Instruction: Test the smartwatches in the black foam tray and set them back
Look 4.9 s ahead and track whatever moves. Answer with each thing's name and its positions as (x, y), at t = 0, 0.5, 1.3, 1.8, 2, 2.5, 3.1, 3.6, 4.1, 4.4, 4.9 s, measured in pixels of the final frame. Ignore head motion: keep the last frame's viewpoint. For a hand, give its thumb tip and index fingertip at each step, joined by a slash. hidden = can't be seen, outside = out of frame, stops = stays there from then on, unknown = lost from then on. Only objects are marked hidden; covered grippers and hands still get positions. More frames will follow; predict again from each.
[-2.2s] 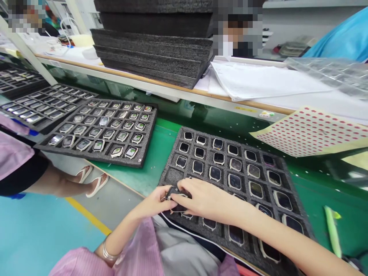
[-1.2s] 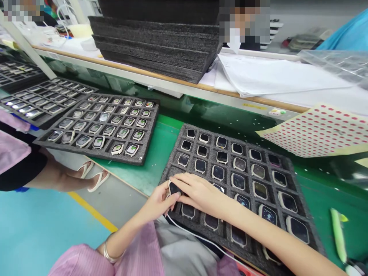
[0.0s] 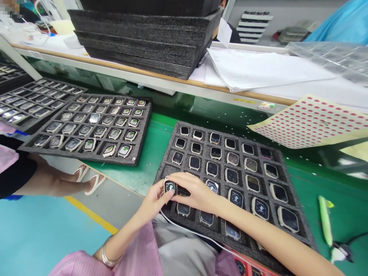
left hand: (175, 189)/(177, 185) (174, 190)/(175, 187) (174, 189)/(174, 186) (175, 189)/(175, 186) (175, 189)/(175, 186) (174, 189)/(175, 186) (172, 191)/(173, 188) (170, 187)/(172, 183) (171, 190)/(172, 187) (171, 190)/(172, 186) (178, 203)/(175, 182)

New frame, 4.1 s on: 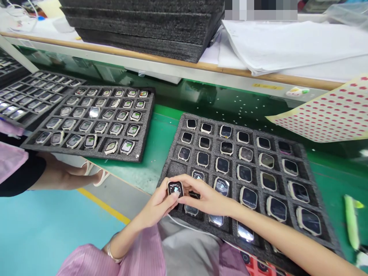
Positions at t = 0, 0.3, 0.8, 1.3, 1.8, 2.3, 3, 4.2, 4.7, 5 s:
black charging puck with white cable: (174, 192) (174, 192) (172, 191) (155, 199) (153, 199) (162, 204) (166, 205) (171, 206) (168, 204) (171, 202)
silver square smartwatch: (175, 189) (176, 189) (177, 187) (180, 168) stops
silver square smartwatch: hidden hidden hidden (170, 193) (171, 192) (165, 200) (166, 202) (171, 203) (168, 201) (171, 199)
left hand: (178, 191)/(179, 187) (178, 191)/(179, 186) (187, 207)/(183, 182) (162, 206)/(162, 204) (162, 215)/(161, 199) (172, 204)/(173, 194) (171, 206)/(173, 199) (179, 209)/(174, 209) (176, 205)/(173, 206) (178, 202)/(175, 205)
right hand: (179, 199)/(169, 181) (179, 198)/(169, 181) (181, 193)/(173, 180) (173, 190)/(171, 182) (172, 203)/(166, 184) (167, 209)/(159, 195) (178, 218)/(166, 195) outside (204, 227)/(201, 211) (206, 219)/(203, 204)

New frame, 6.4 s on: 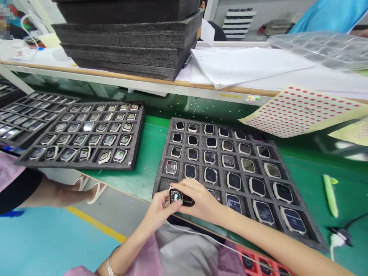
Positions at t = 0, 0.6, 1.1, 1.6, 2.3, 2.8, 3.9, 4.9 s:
black charging puck with white cable: (174, 200) (173, 200) (174, 212) (171, 207) (171, 202) (169, 197) (173, 219) (168, 207)
silver square smartwatch: (175, 197) (175, 197) (176, 209) (173, 204) (174, 199) (178, 196) (174, 215) (176, 190)
left hand: (182, 200)/(182, 199) (182, 200)/(183, 197) (180, 217)/(180, 219) (180, 209)/(181, 205) (171, 206)/(177, 204) (175, 205)/(178, 209) (174, 216)/(179, 220) (176, 219)/(177, 203)
right hand: (176, 204)/(170, 186) (177, 209)/(169, 186) (182, 215)/(171, 200) (177, 221)/(167, 195) (179, 207)/(171, 195) (178, 206)/(172, 191) (185, 215)/(172, 203) (172, 200)/(169, 187)

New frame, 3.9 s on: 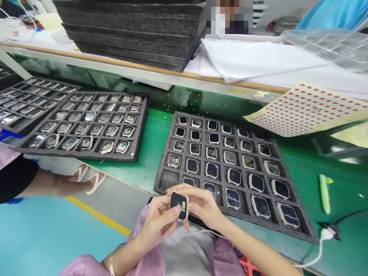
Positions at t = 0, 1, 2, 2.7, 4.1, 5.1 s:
black charging puck with white cable: (178, 209) (171, 199) (179, 198) (186, 196) (186, 199) (178, 197)
silver square smartwatch: (179, 205) (180, 183) (171, 182) stops
silver square smartwatch: (188, 182) (188, 182) (186, 196) (189, 193) (188, 196) (193, 187)
left hand: (179, 206)/(183, 211) (179, 210)/(179, 196) (191, 212)/(189, 192) (192, 196)/(192, 193) (191, 197)/(193, 188) (187, 210)/(186, 195)
right hand: (190, 206)/(177, 194) (176, 192)/(173, 179) (187, 205)/(182, 188) (187, 205)/(182, 184) (188, 203)/(182, 186) (190, 197)/(187, 181)

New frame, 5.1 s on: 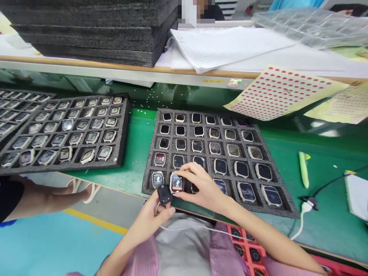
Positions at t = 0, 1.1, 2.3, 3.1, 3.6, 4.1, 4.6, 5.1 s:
black charging puck with white cable: (164, 195) (186, 190) (188, 195) (200, 188) (207, 191) (210, 196) (210, 197) (207, 190)
silver square smartwatch: hidden (191, 187) (189, 192) (208, 188) hidden hidden hidden hidden
silver square smartwatch: (220, 187) (220, 187) (220, 187) (221, 191) (213, 189) (212, 193) (212, 194) (209, 188)
left hand: (173, 206)/(173, 191) (196, 191)/(196, 186) (195, 194)/(194, 193) (213, 203)/(209, 193) (223, 202)/(218, 192) (220, 199)/(218, 196) (221, 199)/(219, 197) (210, 188)/(207, 201)
right hand: (176, 193)/(172, 177) (193, 195)/(186, 182) (189, 202)/(183, 182) (225, 197)/(218, 187) (217, 198)/(208, 184) (212, 200)/(208, 185) (213, 201)/(209, 184) (208, 199)/(206, 180)

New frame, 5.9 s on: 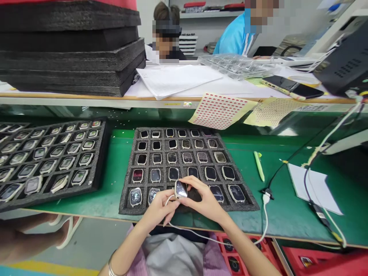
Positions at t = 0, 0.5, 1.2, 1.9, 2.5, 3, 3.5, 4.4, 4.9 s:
black charging puck with white cable: (177, 192) (178, 193) (175, 195) (179, 194) (179, 195) (181, 190) (196, 192) (185, 196) hidden
silver square smartwatch: (181, 189) (181, 189) (177, 191) (181, 190) (181, 192) (195, 189) (204, 196) hidden hidden
silver square smartwatch: (216, 194) (216, 194) (216, 194) (216, 194) (216, 194) (216, 194) (217, 196) (190, 193) hidden
left hand: (182, 200)/(186, 196) (183, 198)/(185, 194) (179, 191)/(180, 191) (183, 192)/(184, 198) (186, 193)/(182, 197) (183, 193)/(185, 201) (199, 192)/(198, 202) (198, 203)/(196, 191) unknown
right hand: (181, 198)/(178, 182) (183, 197)/(178, 181) (179, 199)/(174, 184) (186, 197)/(178, 182) (184, 199)/(177, 184) (197, 198)/(191, 181) (222, 203)/(216, 190) (193, 198)/(185, 185) unknown

